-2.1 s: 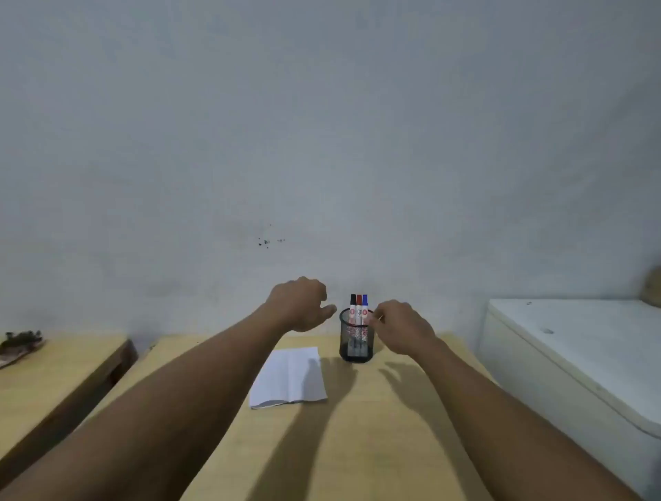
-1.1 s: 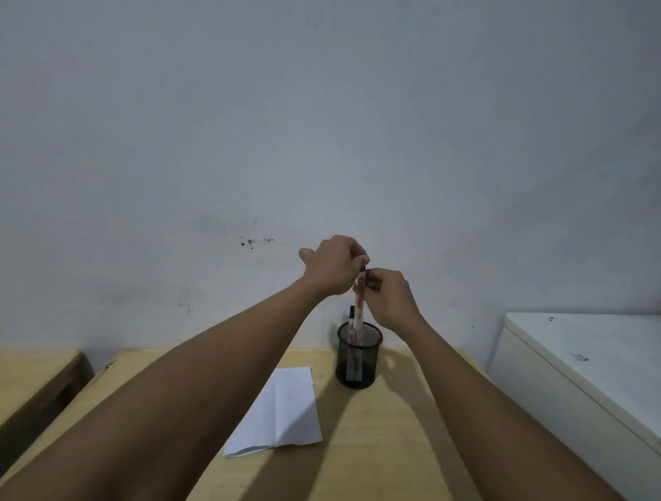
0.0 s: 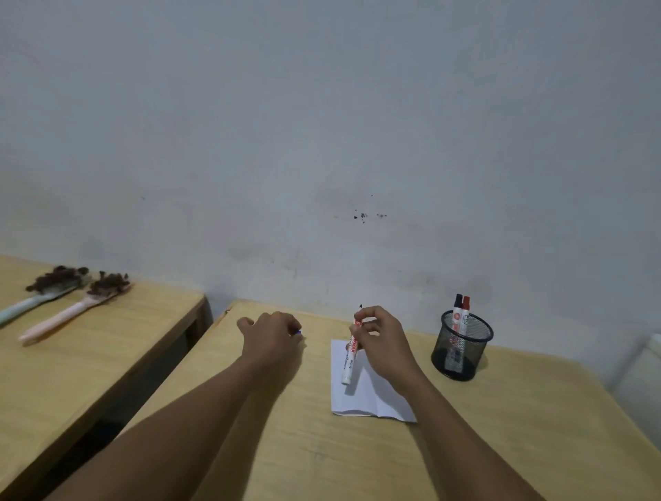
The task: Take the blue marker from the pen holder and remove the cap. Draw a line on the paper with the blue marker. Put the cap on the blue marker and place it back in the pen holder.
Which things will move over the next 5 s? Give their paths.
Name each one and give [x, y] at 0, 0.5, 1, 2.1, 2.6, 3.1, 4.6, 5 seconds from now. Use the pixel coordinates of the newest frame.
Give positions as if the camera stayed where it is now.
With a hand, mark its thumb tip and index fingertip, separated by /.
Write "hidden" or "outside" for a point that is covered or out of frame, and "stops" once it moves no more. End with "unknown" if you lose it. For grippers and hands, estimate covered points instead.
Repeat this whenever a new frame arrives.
blue marker: [352, 349] [379, 309] [358, 314] [358, 313] [358, 313] [381, 304] [510, 294] [498, 296]
blue marker cap: [299, 333] [297, 335] [295, 337] [295, 337] [295, 337] hidden [488, 275] [510, 265]
left hand: [300, 329]/[300, 328] [338, 357]/[330, 336] [346, 392]/[338, 358] [346, 396]/[339, 354] [345, 396]/[338, 354] [314, 344]/[306, 317] [526, 283]/[517, 264] [483, 281]/[466, 266]
right hand: [353, 324]/[354, 320] [364, 313]/[365, 300] [338, 312]/[339, 327] [335, 316]/[337, 327] [336, 316]/[338, 332] [358, 302]/[356, 320] [496, 293]/[502, 284] [503, 283]/[517, 249]

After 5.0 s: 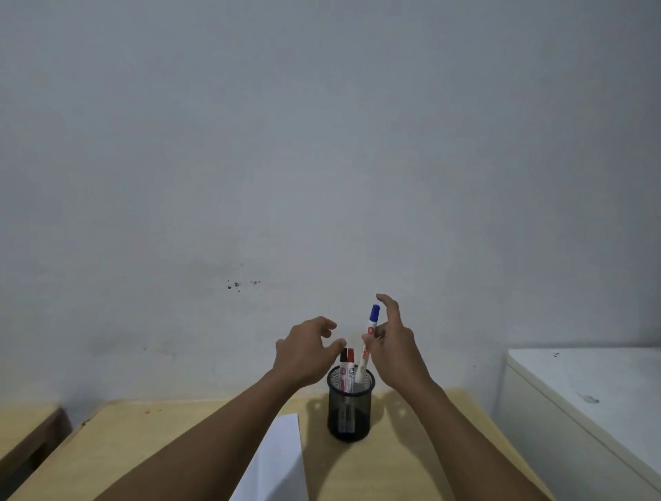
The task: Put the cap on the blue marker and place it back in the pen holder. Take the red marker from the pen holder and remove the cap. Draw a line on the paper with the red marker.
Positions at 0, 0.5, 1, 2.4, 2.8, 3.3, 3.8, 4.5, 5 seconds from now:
blue marker: [368, 345] [359, 388] [354, 387] stops
red marker: [350, 386] [350, 386] [345, 328] [235, 361] [261, 389] [258, 394] [249, 405] [247, 397] [247, 398]
blue marker cap: [375, 313] [361, 355] [355, 356] stops
red marker cap: [350, 355] [345, 329] [339, 297] hidden hidden hidden [166, 434] stops
left hand: [347, 334]/[335, 321] [354, 343]/[351, 341] [340, 280]/[339, 274] [171, 343]/[168, 360] [187, 417]/[173, 418] [193, 421]/[179, 398] [215, 486]/[217, 454] [215, 496]/[218, 442] [215, 495]/[217, 441]
right hand: [366, 332]/[372, 299] [367, 346]/[358, 344] [350, 326]/[356, 310] [204, 360]/[201, 350] [235, 393]/[235, 387] [234, 403]/[234, 401] [228, 410]/[227, 424] [221, 403]/[223, 421] [223, 404]/[225, 428]

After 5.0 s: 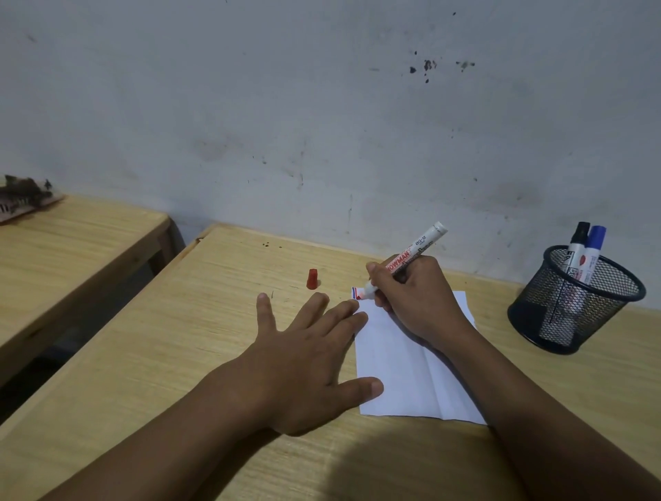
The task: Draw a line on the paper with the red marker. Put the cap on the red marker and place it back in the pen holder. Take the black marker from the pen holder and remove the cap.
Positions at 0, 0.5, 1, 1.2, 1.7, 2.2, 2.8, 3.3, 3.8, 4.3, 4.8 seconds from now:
red marker: [403, 259] [422, 249] [577, 185] outside hidden hidden outside [614, 272] [592, 283] stops
black marker: [567, 277] [567, 277] [567, 277] [567, 277] [567, 277] [567, 277] [567, 277] [567, 277] [567, 277] [635, 221] outside
red marker cap: [312, 278] [331, 249] [354, 212] [553, 53] hidden hidden outside [624, 225] [604, 238] stops
black marker cap: [580, 232] [580, 232] [580, 232] [580, 232] [580, 232] [580, 232] [580, 232] [580, 232] [580, 232] [607, 176] outside
left hand: [380, 375]/[366, 304] [376, 326]/[354, 281] [352, 211]/[352, 209] [542, 77]/[584, 41] unknown
right hand: [370, 260]/[371, 290] [386, 244]/[382, 268] [510, 169]/[493, 206] outside unknown

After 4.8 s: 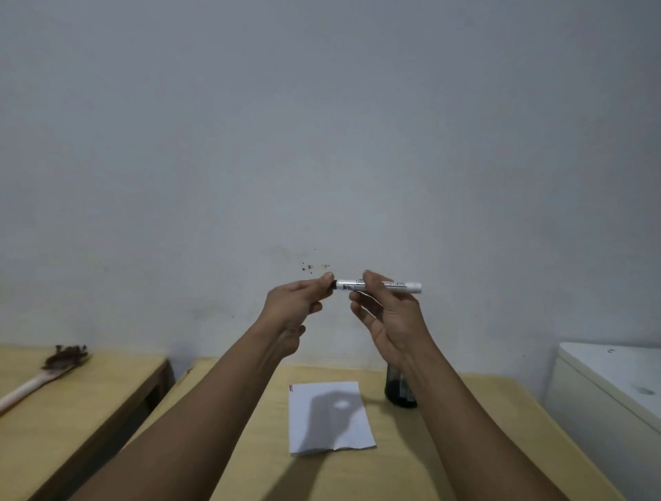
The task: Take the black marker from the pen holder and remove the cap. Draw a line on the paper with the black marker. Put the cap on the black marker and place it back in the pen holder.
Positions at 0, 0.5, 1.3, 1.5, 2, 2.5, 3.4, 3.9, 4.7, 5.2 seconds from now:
black marker: [376, 286] [334, 304] [332, 351] [332, 358] [321, 364] [322, 362] [322, 364] [325, 347] [422, 262] [457, 252]
black marker cap: [334, 284] [289, 299] [279, 352] [277, 362] [272, 384] [272, 384] [272, 384] [291, 359] [347, 283] [396, 264]
left hand: [335, 273]/[334, 286] [294, 284]/[291, 302] [279, 350]/[276, 354] [277, 369]/[272, 358] [290, 383]/[260, 355] [292, 397]/[259, 368] [293, 397]/[260, 371] [272, 372]/[274, 372] [335, 287]/[341, 280] [396, 270]/[388, 263]
right hand: [363, 276]/[362, 278] [306, 306]/[305, 292] [312, 349]/[312, 343] [311, 364]/[316, 357] [303, 369]/[304, 374] [303, 367]/[303, 378] [301, 373]/[304, 380] [304, 352]/[305, 357] [385, 258]/[376, 274] [417, 240]/[407, 266]

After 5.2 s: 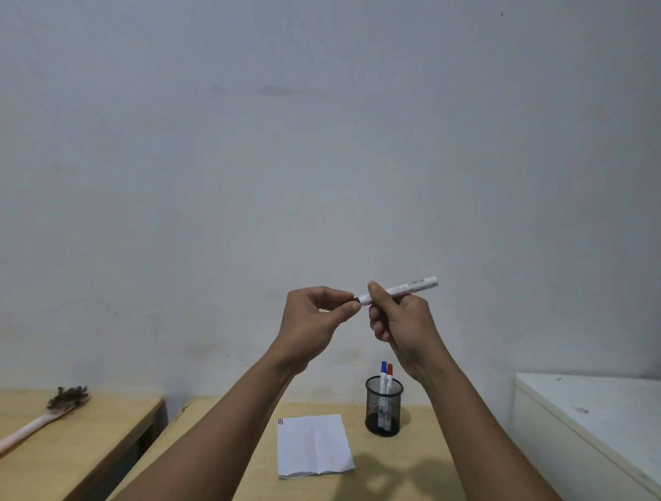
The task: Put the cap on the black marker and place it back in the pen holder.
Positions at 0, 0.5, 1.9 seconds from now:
black marker: [397, 291] [382, 340] [388, 389]
black marker cap: [356, 301] [368, 332] [388, 361]
left hand: [357, 305]/[352, 300] [377, 334]/[375, 326] [368, 375]/[348, 348]
right hand: [370, 283]/[365, 302] [369, 346]/[372, 330] [385, 362]/[384, 350]

